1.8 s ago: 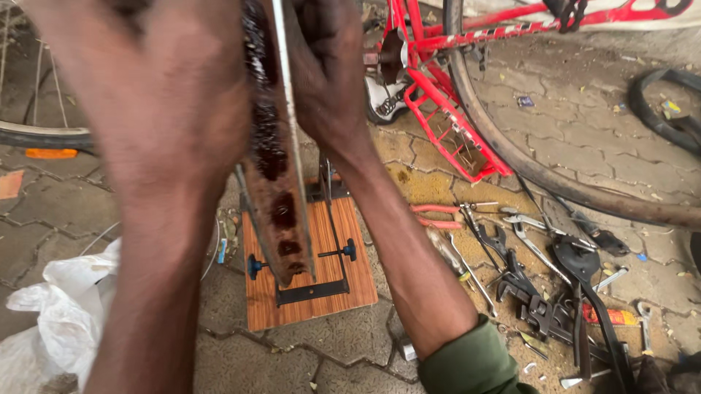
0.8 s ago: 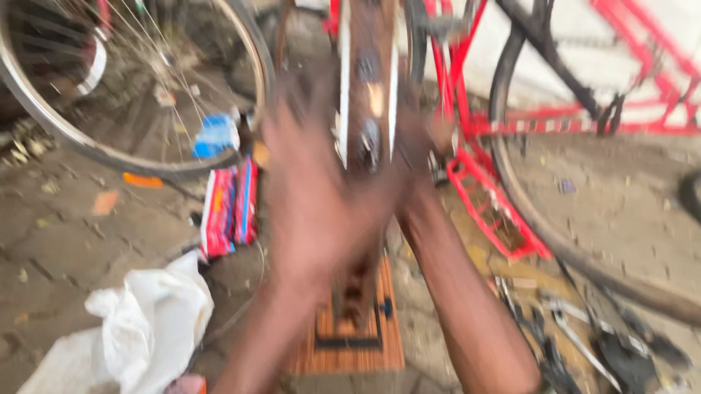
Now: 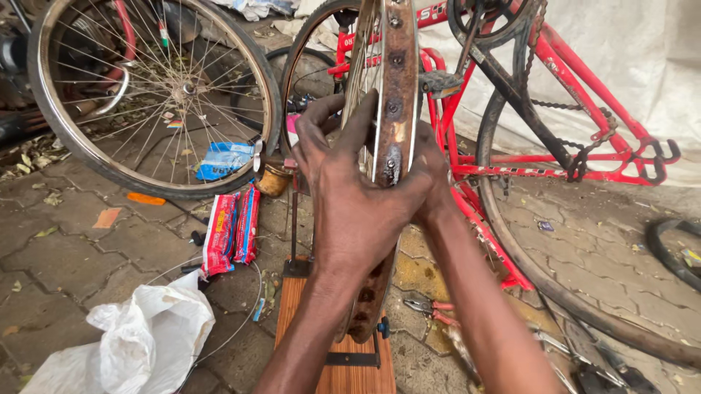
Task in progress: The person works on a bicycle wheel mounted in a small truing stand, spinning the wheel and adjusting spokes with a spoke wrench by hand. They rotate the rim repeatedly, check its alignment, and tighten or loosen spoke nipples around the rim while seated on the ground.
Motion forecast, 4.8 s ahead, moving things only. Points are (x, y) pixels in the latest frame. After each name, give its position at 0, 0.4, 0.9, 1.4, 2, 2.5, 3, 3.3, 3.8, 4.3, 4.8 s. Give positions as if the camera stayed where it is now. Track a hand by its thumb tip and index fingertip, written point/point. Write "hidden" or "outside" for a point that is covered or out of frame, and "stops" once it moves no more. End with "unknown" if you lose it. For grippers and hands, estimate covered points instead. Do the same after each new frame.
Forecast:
rusty tireless bicycle wheel: (381, 164) (388, 166) (386, 165) (389, 168) (396, 171) (394, 167) (396, 167) (403, 168) (390, 172) stops
left hand: (418, 177)/(372, 101) (372, 113)/(388, 128) (365, 102)/(383, 137) (371, 111)/(388, 138) (375, 112)/(397, 128) (375, 88)/(394, 114) (378, 88)/(393, 109) (382, 89)/(400, 109) (361, 107)/(402, 123) (386, 155)/(410, 155) (369, 134)/(403, 169)
right hand: (394, 133)/(373, 122) (408, 149)/(399, 125) (384, 167)/(404, 130) (396, 168)/(394, 150) (402, 137)/(385, 130) (411, 159)/(416, 126) (396, 161)/(406, 127) (412, 133)/(408, 112) (390, 132)/(412, 112) (385, 167)/(398, 126) (396, 181)/(395, 148)

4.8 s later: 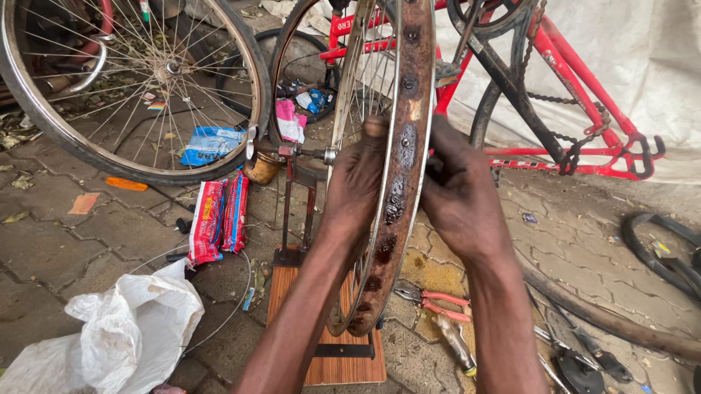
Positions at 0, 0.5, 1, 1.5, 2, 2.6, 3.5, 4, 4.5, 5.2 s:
rusty tireless bicycle wheel: (389, 159) (387, 155) (391, 155) (390, 158) (390, 157) (389, 155) (379, 158) (383, 159) (374, 160) (382, 168)
small silver spoke wrench: hidden hidden hidden (384, 146) (385, 145) (386, 144) (417, 182) (425, 148) (411, 188) (380, 185)
left hand: (368, 122)/(400, 158) (376, 112)/(404, 124) (386, 136)/(402, 150) (362, 130)/(392, 141) (377, 141)/(408, 154) (334, 132)/(384, 147) (333, 125)/(392, 146) (413, 190)/(376, 110) (372, 305)/(371, 233) (360, 275)/(346, 262)
right hand: (395, 170)/(395, 137) (391, 145)/(397, 109) (388, 170)/(401, 124) (373, 155)/(392, 130) (403, 150)/(414, 150) (390, 143)/(417, 143) (392, 166)/(398, 152) (418, 169)/(431, 132) (401, 202)/(414, 170) (387, 216)/(385, 181)

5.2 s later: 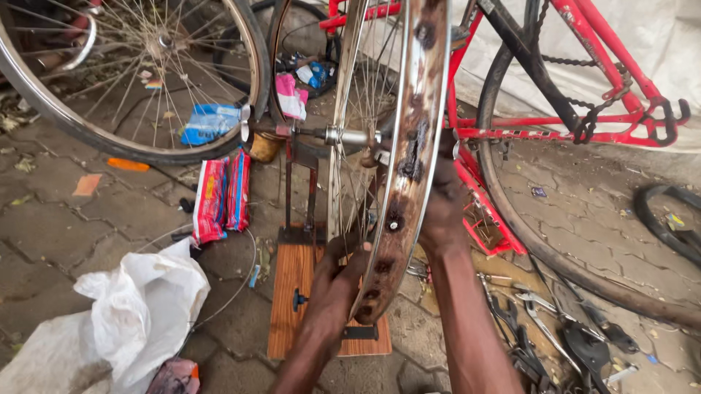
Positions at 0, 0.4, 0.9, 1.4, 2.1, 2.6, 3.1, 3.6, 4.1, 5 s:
rusty tireless bicycle wheel: (386, 140) (384, 138) (383, 131) (390, 144) (392, 113) (394, 108) (389, 120) (391, 109) (396, 109) (390, 111)
left hand: (364, 250)/(350, 238) (353, 241)/(366, 246) (357, 227)/(373, 233) (463, 150)/(435, 112) (436, 135)/(380, 36) (433, 131)/(388, 41) (426, 150)/(375, 58) (425, 154)/(385, 54) (430, 125)/(383, 23) (430, 152)/(378, 45)
right hand: (391, 190)/(388, 154) (420, 130)/(419, 107) (390, 139)/(393, 95) (451, 108)/(434, 99) (421, 108)/(405, 106) (405, 126)/(401, 105) (406, 114)/(392, 99) (409, 122)/(409, 93) (417, 101)/(410, 96) (392, 114)/(402, 81)

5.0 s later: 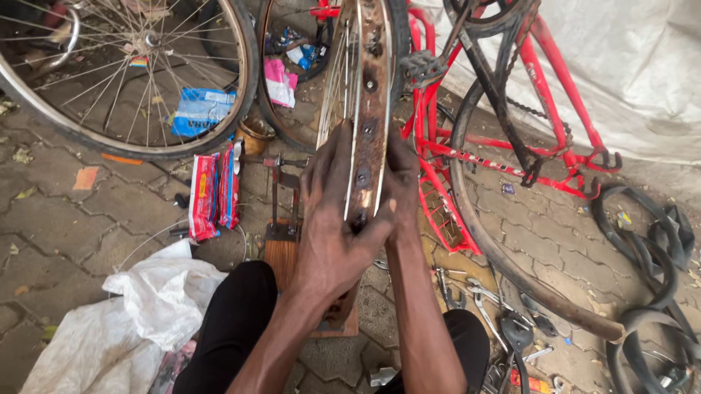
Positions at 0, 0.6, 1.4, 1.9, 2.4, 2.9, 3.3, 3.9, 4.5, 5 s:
rusty tireless bicycle wheel: (359, 164) (358, 155) (357, 161) (354, 163) (356, 162) (362, 153) (360, 149) (364, 161) (361, 160) (364, 153)
left hand: (385, 214)/(347, 128) (385, 218)/(349, 128) (384, 204)/(371, 123) (384, 195)/(354, 110) (386, 195)/(357, 116) (407, 187)/(375, 106) (413, 195)/(377, 118) (396, 209)/(356, 120) (401, 178)/(320, 123) (421, 164)/(354, 88)
right hand: (364, 156)/(375, 124) (389, 140)/(377, 137) (377, 133)/(378, 115) (382, 147)/(369, 129) (379, 143)/(371, 122) (390, 148)/(383, 131) (390, 163)/(386, 145) (381, 124)/(365, 112) (386, 141)/(382, 120) (392, 140)/(385, 120)

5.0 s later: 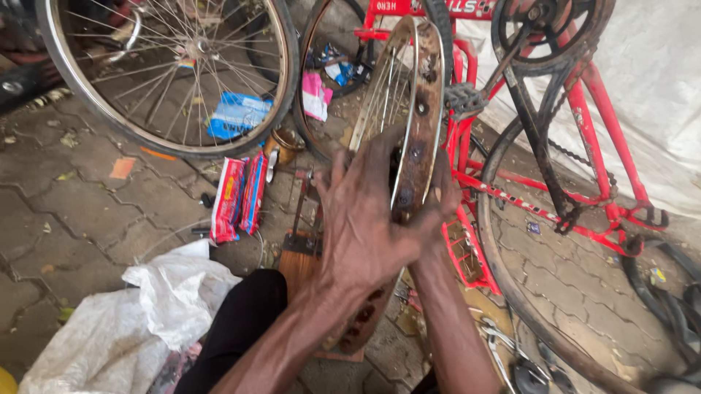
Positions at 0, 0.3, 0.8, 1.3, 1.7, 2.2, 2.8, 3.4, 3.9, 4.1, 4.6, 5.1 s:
rusty tireless bicycle wheel: (394, 181) (384, 190) (389, 185) (385, 185) (383, 187) (383, 186) (390, 207) (404, 184) (396, 188) (387, 191) (384, 194) (373, 192)
left hand: (456, 203)/(396, 119) (437, 183)/(406, 111) (422, 183)/(396, 116) (424, 189)/(393, 121) (419, 188)/(406, 125) (443, 167)/(417, 120) (461, 148)/(432, 120) (480, 151)/(438, 90) (451, 167)/(424, 113) (441, 171)/(413, 122) (438, 171)/(413, 132) (414, 162)/(371, 103)
right hand: (423, 169)/(418, 148) (418, 159)/(411, 140) (415, 157)/(427, 129) (418, 170)/(415, 167) (397, 164)/(387, 144) (427, 155)/(429, 136) (426, 178)/(412, 162) (459, 120)/(437, 114) (458, 151)/(439, 136) (444, 171)/(425, 173) (441, 163)/(442, 150) (390, 232)/(393, 228)

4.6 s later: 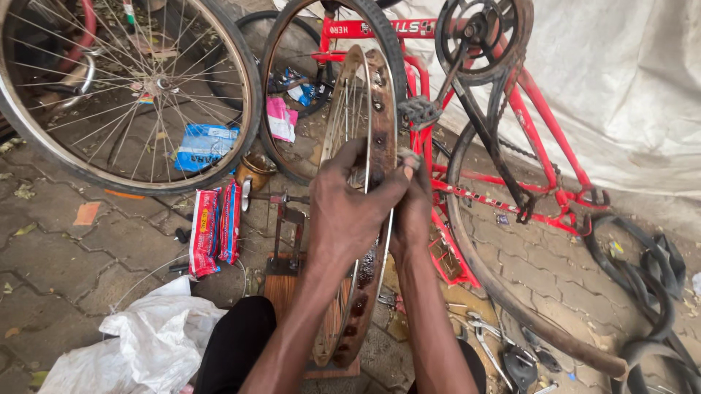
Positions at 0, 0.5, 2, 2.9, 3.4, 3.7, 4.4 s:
rusty tireless bicycle wheel: (359, 206) (348, 206) (359, 202) (372, 197) (377, 198) stops
left hand: (405, 179)/(379, 146) (382, 174)/(336, 124) (362, 301)/(360, 278) (395, 298)/(398, 277) (353, 250)/(375, 240) (337, 174)/(327, 153) (352, 181)/(354, 144)
right hand: (408, 170)/(408, 158) (370, 241)/(372, 236) (364, 214)/(361, 205) (370, 186)/(369, 183) (360, 194)/(365, 185) (361, 194)/(366, 179) (367, 190)/(366, 184)

